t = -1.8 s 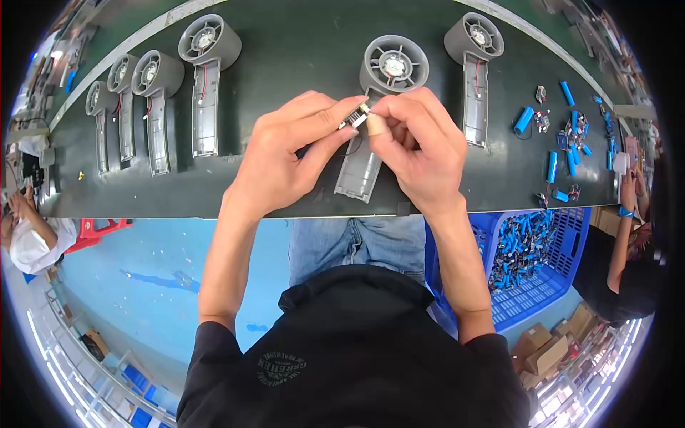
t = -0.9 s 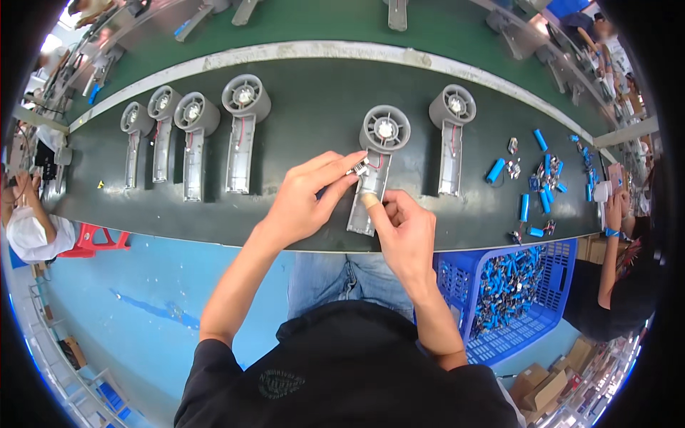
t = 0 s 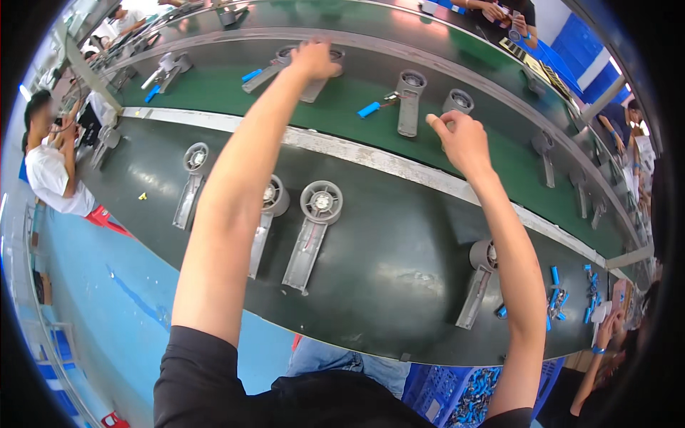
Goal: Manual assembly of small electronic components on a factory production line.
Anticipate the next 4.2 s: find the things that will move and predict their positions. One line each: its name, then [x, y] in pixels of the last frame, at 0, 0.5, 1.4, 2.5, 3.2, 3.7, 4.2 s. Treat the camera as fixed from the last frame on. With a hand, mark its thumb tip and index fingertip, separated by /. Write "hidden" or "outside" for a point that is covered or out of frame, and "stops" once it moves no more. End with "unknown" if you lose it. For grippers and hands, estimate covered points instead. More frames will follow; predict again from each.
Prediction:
grey fan housing: [322, 73] [362, 126] [417, 300] stops
blue battery wired to circuit board: hidden hidden hidden [556, 296] [405, 315] [406, 299] [390, 293]
left hand: [338, 67]/[329, 41] [358, 101]/[366, 44] [417, 280]/[431, 242] [415, 279]/[431, 245] [402, 315]/[423, 285] [403, 307]/[409, 301] [396, 298]/[402, 283]
right hand: [432, 119]/[445, 127] [567, 255]/[568, 259] [525, 304]/[534, 297] [550, 305]/[554, 302] [448, 316]/[439, 307] [423, 309]/[422, 296] [405, 296]/[410, 290]

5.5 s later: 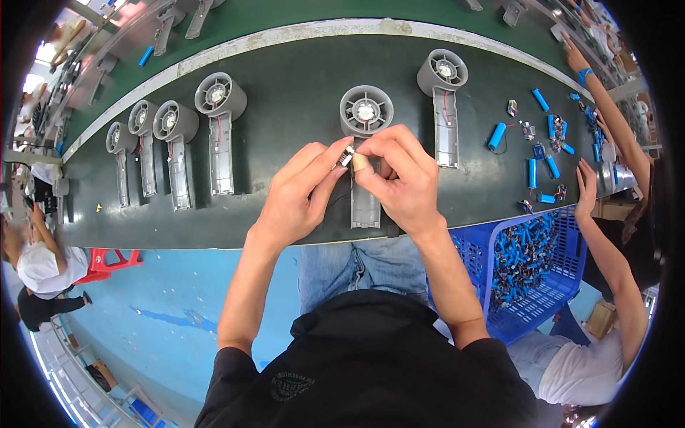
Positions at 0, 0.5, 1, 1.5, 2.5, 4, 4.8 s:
grey fan housing: [366, 150] [366, 150] [366, 150] [366, 150] outside [175, 8] [175, 8]
grey fan housing: [200, 17] [200, 17] [200, 17] [200, 17] [200, 17] [345, 148] [349, 152]
blue battery wired to circuit board: [346, 156] [334, 160] [334, 160] [336, 165] outside outside outside
blue battery wired to circuit board: hidden hidden hidden hidden hidden [551, 112] [566, 111]
left hand: [333, 168]/[350, 139] [335, 176]/[350, 148] [337, 175]/[350, 149] [337, 171]/[350, 144] [236, 2]/outside [360, 126]/[350, 76] [357, 128]/[351, 79]
right hand: [361, 159]/[364, 149] [356, 160]/[360, 154] [357, 160]/[362, 155] [356, 160]/[365, 149] outside [571, 119]/[572, 104] [585, 117]/[584, 111]

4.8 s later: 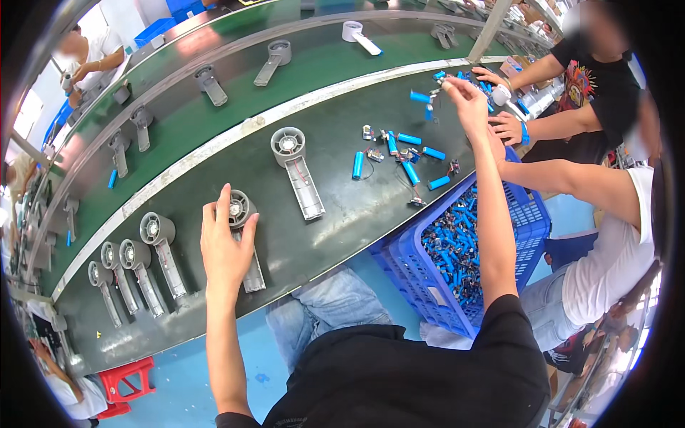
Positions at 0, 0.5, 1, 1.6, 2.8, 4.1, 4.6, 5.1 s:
grey fan housing: [245, 238] [243, 236] [231, 238] [231, 238] [231, 238] [231, 238] [231, 238] [153, 177]
blue battery wired to circuit board: [428, 94] [418, 86] [321, 138] [192, 284] [219, 251] [229, 250] [223, 254] [109, 198]
left hand: [248, 217]/[227, 185] [246, 215]/[225, 185] [299, 167]/[280, 119] [246, 261]/[241, 256] [231, 253]/[216, 228] [240, 258]/[235, 233] [241, 253]/[235, 230] [166, 167]/[165, 152]
right hand: [444, 86]/[444, 81] [433, 79]/[432, 71] [344, 126]/[335, 113] [256, 239]/[253, 232] [244, 242]/[242, 234] [247, 241]/[244, 235] [246, 238]/[242, 232] [199, 167]/[217, 170]

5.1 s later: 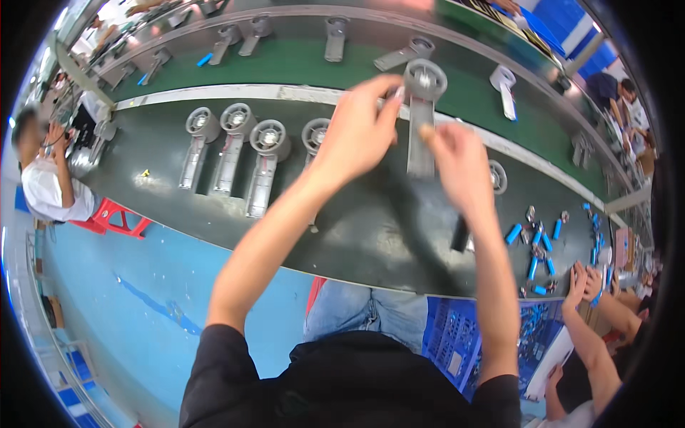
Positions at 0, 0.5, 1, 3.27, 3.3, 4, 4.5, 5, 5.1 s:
grey fan housing: [423, 116] [357, 28] [396, 95] stops
grey fan housing: [255, 35] [255, 35] [242, 33] [156, 150] stops
grey fan housing: [405, 53] [405, 53] [401, 56] [393, 179] stops
blue battery wired to circuit board: [398, 96] [323, 32] [322, 76] stops
blue battery wired to circuit board: hidden hidden hidden [568, 216] [570, 213] [499, 222] [406, 230] stops
left hand: [398, 102]/[399, 86] [362, 48]/[362, 43] [260, 35]/[250, 21] [445, 217]/[450, 184] [447, 215]/[452, 183] [425, 251]/[429, 239] [415, 241]/[419, 235] [409, 237]/[417, 216] [408, 238]/[417, 212]
right hand: [424, 131]/[430, 146] [381, 55]/[391, 61] [393, 64]/[419, 62] [574, 216]/[572, 212] [579, 219]/[577, 211] [461, 255]/[459, 244] [433, 241]/[432, 228] [429, 236]/[436, 230] [426, 240]/[430, 234]

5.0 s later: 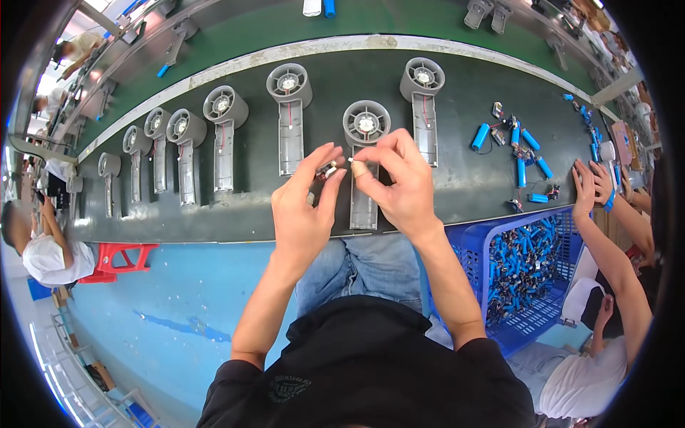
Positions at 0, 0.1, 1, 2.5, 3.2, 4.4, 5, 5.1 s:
grey fan housing: [365, 158] [365, 158] [365, 158] [365, 161] outside [285, 3] stops
grey fan housing: [476, 13] [476, 13] [476, 13] [476, 13] [476, 13] [349, 109] [373, 158] [373, 158]
blue battery wired to circuit board: [327, 170] [331, 170] [349, 167] [350, 165] [323, 12] [262, 23] stops
blue battery wired to circuit board: hidden hidden hidden hidden hidden [566, 105] [485, 139] [440, 153]
left hand: [335, 172]/[334, 145] [336, 173]/[332, 140] [340, 176]/[350, 147] [338, 178]/[354, 152] outside [348, 92]/[341, 41] [393, 159]/[393, 133] [392, 159]/[404, 142]
right hand: [359, 163]/[363, 153] [358, 169]/[361, 161] [362, 165]/[359, 163] [375, 193]/[383, 191] [339, 1]/[355, 12] [557, 96]/[563, 99] [497, 153]/[504, 147] [453, 188]/[469, 174]

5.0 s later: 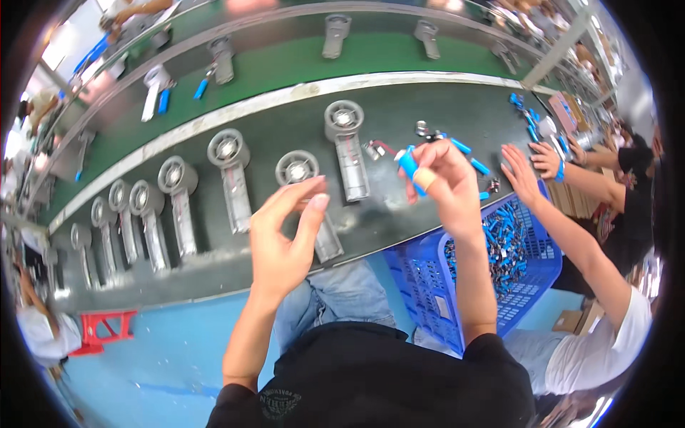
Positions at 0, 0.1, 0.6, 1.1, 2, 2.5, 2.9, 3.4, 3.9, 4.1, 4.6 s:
blue battery wired to circuit board: [402, 164] [363, 188] [289, 245] [276, 228] [281, 224] [278, 217] [294, 214] [296, 212] [296, 217] stops
left hand: [323, 203]/[320, 180] [320, 204]/[331, 185] [277, 233]/[283, 222] [287, 228]/[283, 219] [296, 214]/[297, 223] [287, 225]/[282, 209] [291, 224]/[291, 196] [291, 225]/[290, 195] [292, 228]/[295, 199] [292, 230]/[293, 202] [291, 231]/[296, 206]
right hand: [416, 173]/[422, 166] [380, 215]/[391, 200] [328, 260]/[328, 247] [314, 214]/[308, 203] [309, 214]/[304, 205] [304, 212]/[302, 202] [306, 211]/[304, 203] [307, 211]/[304, 202] [306, 215]/[304, 205] stops

